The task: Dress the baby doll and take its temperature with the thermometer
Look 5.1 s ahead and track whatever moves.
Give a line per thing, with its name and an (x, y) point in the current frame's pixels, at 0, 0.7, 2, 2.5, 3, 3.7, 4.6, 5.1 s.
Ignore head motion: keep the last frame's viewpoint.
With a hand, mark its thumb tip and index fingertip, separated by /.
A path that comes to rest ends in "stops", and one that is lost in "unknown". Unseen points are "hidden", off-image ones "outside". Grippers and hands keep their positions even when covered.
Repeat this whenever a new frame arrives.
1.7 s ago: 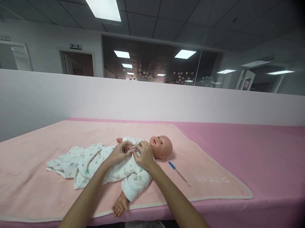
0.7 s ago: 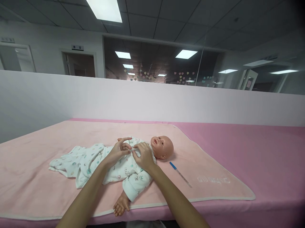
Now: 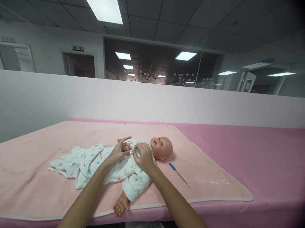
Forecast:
left hand: (131, 153)/(132, 138) (131, 151)/(134, 143) (120, 158)/(121, 158) (118, 158)/(120, 157) (118, 157)/(121, 157) (118, 156)/(121, 157) (119, 155)/(121, 156) (119, 160)/(120, 160)
right hand: (136, 152)/(135, 151) (132, 154)/(132, 146) (122, 154)/(122, 154) (123, 155)/(122, 156) (121, 155)/(122, 155) (120, 154)/(121, 155) (122, 154)/(122, 155) (129, 154)/(127, 152)

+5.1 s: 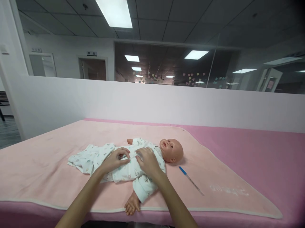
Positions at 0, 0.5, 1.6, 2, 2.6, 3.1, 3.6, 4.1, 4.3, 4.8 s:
clear thermometer with blue cap: (191, 180) (192, 183) (145, 136) (150, 141) (150, 130) (157, 132) (201, 119) (174, 144) (167, 151) (174, 177)
white patterned baby onesie: (127, 167) (123, 161) stops
left hand: (129, 160)/(130, 160) (128, 143)/(129, 146) (139, 137)/(138, 138) (144, 140)/(142, 142) (135, 136)/(140, 133) (135, 137)/(139, 135) (135, 138)/(138, 136) (136, 138)/(139, 136) (139, 138)/(140, 136) (152, 148)/(153, 145)
right hand: (139, 155)/(136, 153) (198, 193)/(198, 196) (156, 133)/(153, 134) (153, 135)/(147, 138) (153, 123)/(148, 129) (156, 125)/(152, 140) (180, 113)/(170, 133) (163, 137)/(164, 152) (167, 149)/(165, 160) (177, 178)/(169, 176)

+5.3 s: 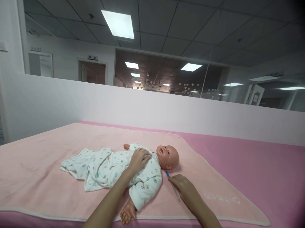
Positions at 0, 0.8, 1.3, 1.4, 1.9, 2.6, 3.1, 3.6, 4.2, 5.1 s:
white patterned baby onesie: (121, 167) (121, 167) (122, 169) (122, 168) (122, 168) (126, 174) stops
left hand: (151, 157)/(153, 158) (148, 158)/(151, 155) (147, 157)/(151, 153) (147, 157)/(151, 154) (148, 156)/(152, 157) (140, 160)/(140, 160) (140, 159)/(140, 160) (138, 159)/(140, 161) (135, 158)/(131, 162) (127, 163)/(128, 165)
right hand: (179, 186)/(168, 179) (153, 158)/(147, 155) (152, 160)/(148, 156) (152, 159)/(148, 156) (151, 160)/(147, 156) (151, 161)/(146, 154) (150, 159)/(147, 159) stops

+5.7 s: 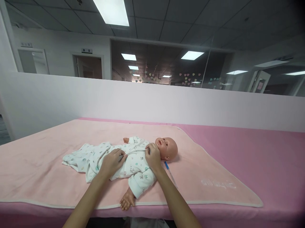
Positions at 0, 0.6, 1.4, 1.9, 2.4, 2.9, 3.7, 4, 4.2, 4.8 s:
clear thermometer with blue cap: (171, 175) (171, 175) (175, 164) (145, 141) (141, 142) hidden hidden hidden hidden hidden
white patterned baby onesie: (125, 165) (127, 165) (121, 160) (119, 159) (125, 161) stops
left hand: (126, 154)/(124, 156) (137, 141)/(144, 140) (142, 140)/(143, 144) (139, 137)/(139, 144) (137, 135)/(137, 138) (136, 140)/(132, 145) (136, 145)/(133, 142) stops
right hand: (150, 150)/(146, 150) (178, 180)/(181, 178) (185, 171)/(182, 171) (150, 142)/(147, 143) (148, 144)/(145, 144) (147, 145)/(144, 147) (172, 137)/(170, 141) (172, 139)/(171, 134) (172, 139)/(167, 140) (172, 139)/(170, 136)

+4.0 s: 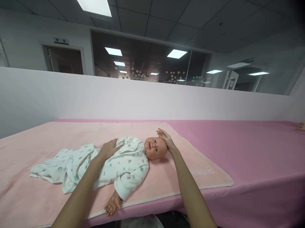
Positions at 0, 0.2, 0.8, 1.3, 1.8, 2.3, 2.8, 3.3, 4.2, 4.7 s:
left hand: (123, 144)/(120, 141) (123, 144)/(120, 141) (123, 144)/(120, 141) (123, 144)/(120, 141) (123, 144)/(120, 141) (122, 144)/(119, 140) (121, 144)/(118, 140) (129, 143)/(130, 137) (122, 135)/(126, 139) (128, 139)/(131, 142)
right hand: (159, 135)/(158, 130) (159, 135)/(155, 136) (159, 134)/(157, 132) (159, 134)/(157, 129) (159, 135)/(156, 131) (158, 134)/(154, 136) (158, 134)/(154, 136) (160, 133)/(157, 134) (133, 141)/(132, 142) (141, 133)/(138, 132)

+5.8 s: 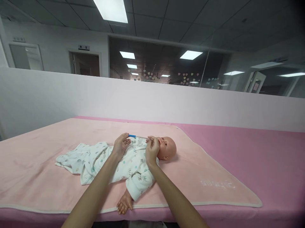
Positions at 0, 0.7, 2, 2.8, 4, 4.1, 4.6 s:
clear thermometer with blue cap: (141, 137) (141, 137) (138, 145) (186, 176) stops
left hand: (128, 135)/(128, 134) (129, 136)/(129, 134) (134, 140)/(134, 139) (148, 150)/(151, 148) (144, 146)/(146, 144) stops
right hand: (152, 140)/(149, 138) (152, 140)/(149, 138) (149, 140)/(147, 138) (197, 188)/(193, 185) (148, 150)/(143, 149) stops

